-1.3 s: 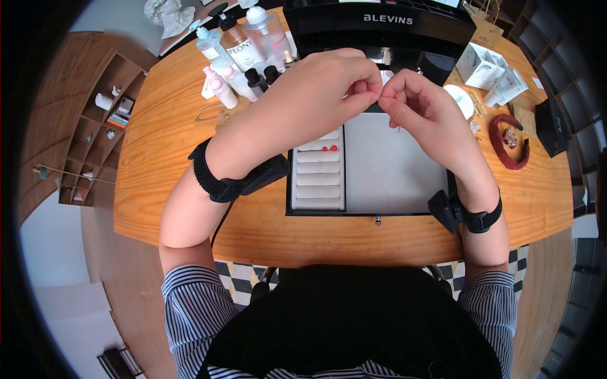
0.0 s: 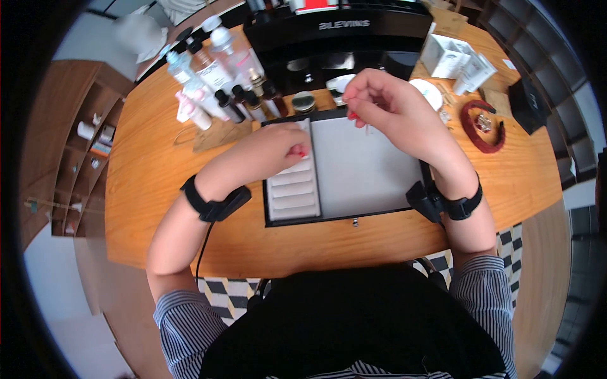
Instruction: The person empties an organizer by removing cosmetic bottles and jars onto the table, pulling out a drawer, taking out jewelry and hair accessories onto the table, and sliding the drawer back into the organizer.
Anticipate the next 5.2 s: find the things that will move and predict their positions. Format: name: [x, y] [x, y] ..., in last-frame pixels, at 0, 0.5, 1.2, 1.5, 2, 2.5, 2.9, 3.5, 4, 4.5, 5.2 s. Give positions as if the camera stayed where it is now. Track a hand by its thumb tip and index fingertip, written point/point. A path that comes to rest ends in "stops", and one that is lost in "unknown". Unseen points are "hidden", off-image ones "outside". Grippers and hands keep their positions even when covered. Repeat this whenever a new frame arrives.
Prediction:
red bead dangling earring: [356, 117] [451, 131] [447, 114] [449, 123] stops
red bead dangling earring: [302, 153] [292, 153] [282, 140] [285, 131] [298, 132] [312, 137] [313, 140] [323, 115] [397, 97] [458, 120] hidden
left hand: [297, 158]/[300, 152] [288, 157]/[289, 154] [283, 144]/[284, 140] [283, 136]/[286, 130] [295, 139]/[298, 131] [310, 141]/[314, 134] [308, 144]/[312, 137] [327, 116]/[332, 108] [289, 141]/[294, 125] [288, 140]/[290, 134] [284, 141]/[284, 136]
right hand: [352, 102]/[348, 101] [442, 130]/[443, 133] [454, 113]/[455, 114] [458, 112]/[458, 114] [457, 103]/[457, 101] [456, 108]/[455, 109] [459, 114]/[458, 117] [337, 123]/[332, 115] [406, 95]/[405, 100] [461, 112]/[464, 118] [436, 98]/[436, 97]

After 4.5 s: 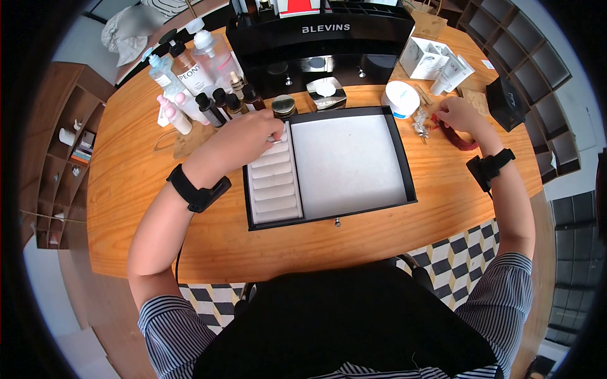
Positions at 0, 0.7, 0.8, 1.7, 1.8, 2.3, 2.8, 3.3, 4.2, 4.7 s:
black jewelry drawer with grey lining: [328, 167] [328, 167] [328, 167] [328, 167] [328, 167] [328, 167] [328, 167] [328, 167] [330, 157] [344, 99]
silver hair clips: [278, 140] [277, 140] [276, 137] [306, 104] [308, 103] [383, 89] [435, 130] hidden hidden hidden
left hand: [269, 143]/[272, 137] [265, 145]/[266, 139] [265, 143]/[265, 138] [303, 107]/[304, 101] [303, 105]/[305, 100] [278, 109]/[283, 101] [245, 142]/[244, 145] [248, 165]/[236, 178] [239, 168]/[230, 186] [252, 88]/[242, 114]
right hand: [438, 112]/[442, 118] [414, 100]/[414, 98] [403, 104]/[402, 102] [303, 113]/[301, 106] [301, 113]/[299, 106] [378, 97]/[371, 93] [437, 121]/[440, 124] [409, 141]/[422, 151] [418, 144]/[424, 151] [433, 93]/[437, 104]

